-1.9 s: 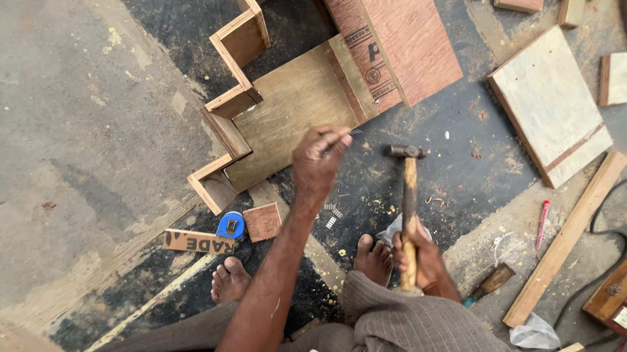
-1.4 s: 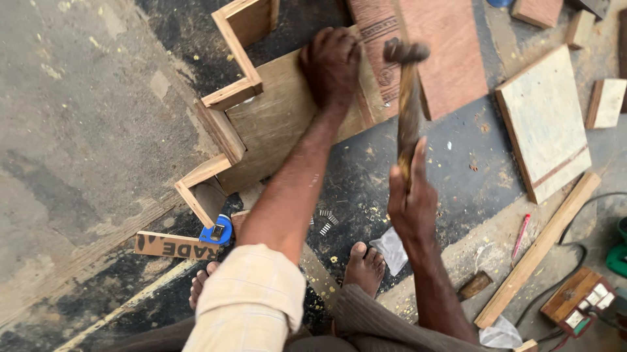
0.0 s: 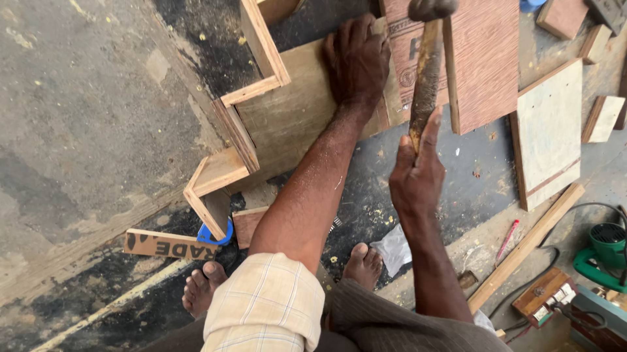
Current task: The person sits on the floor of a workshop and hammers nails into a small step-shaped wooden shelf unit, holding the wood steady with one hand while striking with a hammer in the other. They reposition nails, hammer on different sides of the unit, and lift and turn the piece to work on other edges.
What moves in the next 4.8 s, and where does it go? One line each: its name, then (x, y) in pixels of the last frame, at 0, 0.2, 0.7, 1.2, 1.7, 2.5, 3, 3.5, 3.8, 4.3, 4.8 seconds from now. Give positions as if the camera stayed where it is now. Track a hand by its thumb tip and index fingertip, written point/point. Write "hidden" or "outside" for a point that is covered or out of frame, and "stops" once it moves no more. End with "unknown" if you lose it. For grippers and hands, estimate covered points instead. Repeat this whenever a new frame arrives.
wooden-handled hammer: (424, 93) (420, 88) (418, 95) (430, 82) (409, 87) (420, 82) (410, 86) (416, 86) (469, 110) (489, 100) (436, 92)
left hand: (388, 44)/(380, 36) (386, 43)/(379, 34) (387, 42)/(380, 35) (389, 39)/(381, 34) (391, 38)/(381, 27) (383, 45)/(379, 16) (370, 50)/outside (368, 33)/outside stops
right hand: (404, 130)/(437, 99) (404, 136)/(432, 107) (403, 141)/(435, 111) (409, 134)/(446, 104) (406, 132)/(435, 101) (407, 128)/(438, 95) (399, 129)/(431, 98) (400, 125)/(432, 93) (410, 156)/(436, 137) (436, 152)/(489, 124) (418, 140)/(455, 110)

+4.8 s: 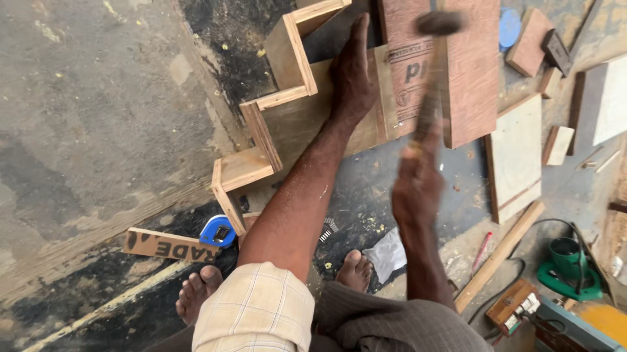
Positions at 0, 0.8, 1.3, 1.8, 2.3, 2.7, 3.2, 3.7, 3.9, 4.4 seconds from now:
wooden-handled hammer: (427, 112) (480, 134) (489, 154) (460, 155) (434, 142) (454, 149) (427, 125) (482, 143) (393, 106) (408, 114)
right hand: (410, 153)/(442, 128) (407, 158)/(442, 136) (415, 167)/(455, 146) (409, 162)/(446, 145) (402, 154)/(444, 138) (415, 160)/(450, 143) (400, 170)/(419, 152) (409, 160)/(453, 145) (381, 143)/(409, 117) (388, 143)/(419, 119)

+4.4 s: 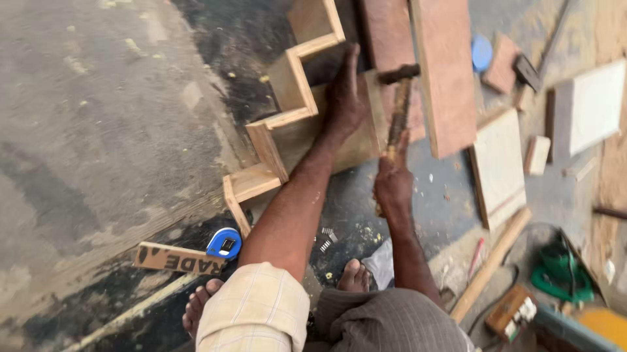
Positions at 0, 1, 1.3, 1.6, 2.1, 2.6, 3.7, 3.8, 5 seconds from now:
wooden-handled hammer: (397, 129) (410, 129) (393, 127) (389, 149) (353, 257) (353, 257) (337, 246) (337, 245) (414, 160)
left hand: (362, 79)/(356, 41) (366, 87)/(354, 46) (365, 90)/(356, 48) (363, 83)/(358, 49) (364, 112)/(369, 90) (314, 231)/(309, 221) (343, 194)/(340, 181) (344, 193)/(340, 179) (377, 118)/(372, 114)
right hand: (381, 157)/(407, 133) (380, 159)/(408, 135) (378, 155)/(406, 132) (378, 183)/(402, 162) (395, 282)/(399, 270) outside (336, 263)/(344, 244) (337, 262)/(344, 243) (400, 187)/(423, 164)

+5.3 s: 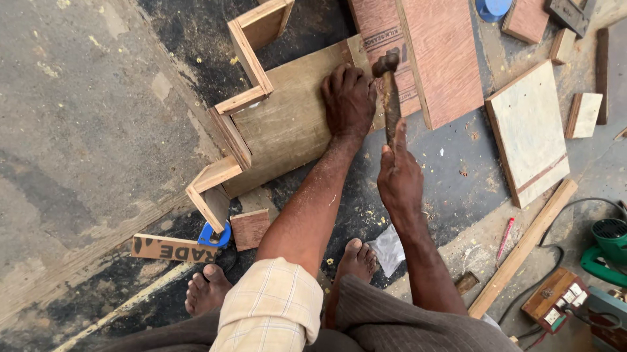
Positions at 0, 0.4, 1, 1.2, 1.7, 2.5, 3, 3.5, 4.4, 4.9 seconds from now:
wooden-handled hammer: (393, 117) (396, 112) (399, 117) (402, 117) (404, 119) (450, 123) (463, 121) (437, 127) (402, 126) (414, 112)
left hand: (374, 86)/(366, 82) (374, 85)/(366, 80) (375, 84)/(366, 77) (375, 83)/(366, 73) (359, 119)/(332, 71) (359, 115)/(336, 72) (359, 112)/(337, 72) (355, 101)/(340, 70) (355, 98)/(345, 69) (360, 99)/(344, 65)
right hand: (385, 149)/(406, 120) (384, 151)/(407, 119) (391, 147)/(413, 115) (389, 145)/(411, 114) (397, 153)/(421, 121) (414, 160)/(449, 130) (417, 165)/(449, 135) (416, 152)/(456, 122) (395, 151)/(420, 114) (403, 153)/(430, 123)

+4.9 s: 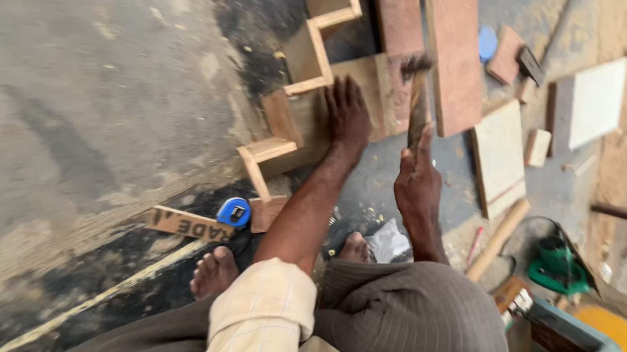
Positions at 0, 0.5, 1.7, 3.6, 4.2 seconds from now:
wooden-handled hammer: (417, 122) (427, 133) (414, 141) (419, 223) (419, 223)
step-shaped wooden shelf unit: (358, 80) (358, 80) (358, 80) (357, 75) (373, 79)
left hand: (366, 109)/(356, 78) (373, 127)/(356, 85) (373, 129)/(357, 84) outside outside
right hand: (407, 154)/(431, 131) (411, 170)/(446, 147) (393, 153)/(417, 135) (442, 197)/(450, 187) (408, 120)/(455, 78)

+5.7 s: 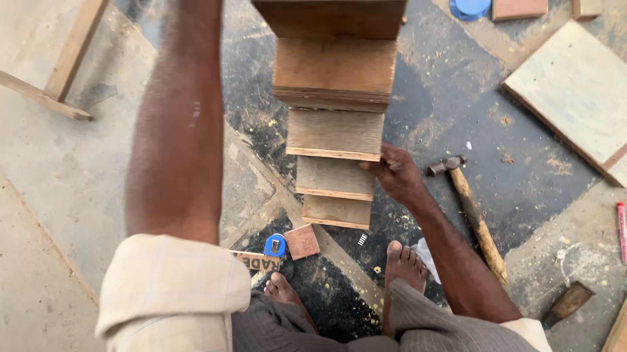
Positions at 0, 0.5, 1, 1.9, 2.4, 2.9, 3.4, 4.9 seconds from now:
wooden-handled hammer: (474, 215) (474, 215) (474, 215) (356, 169) (283, 150) (292, 144) (299, 160) (406, 136)
step-shaped wooden shelf unit: (335, 103) (310, 77) (295, 51) (279, 36) stops
right hand: (364, 165)/(358, 156) (375, 126)/(371, 124) (408, 34)/(408, 18) (379, 193)/(381, 175) (381, 48)/(402, 17) (387, 50)/(405, 19) (387, 49)/(400, 23) (400, 130)/(427, 103)

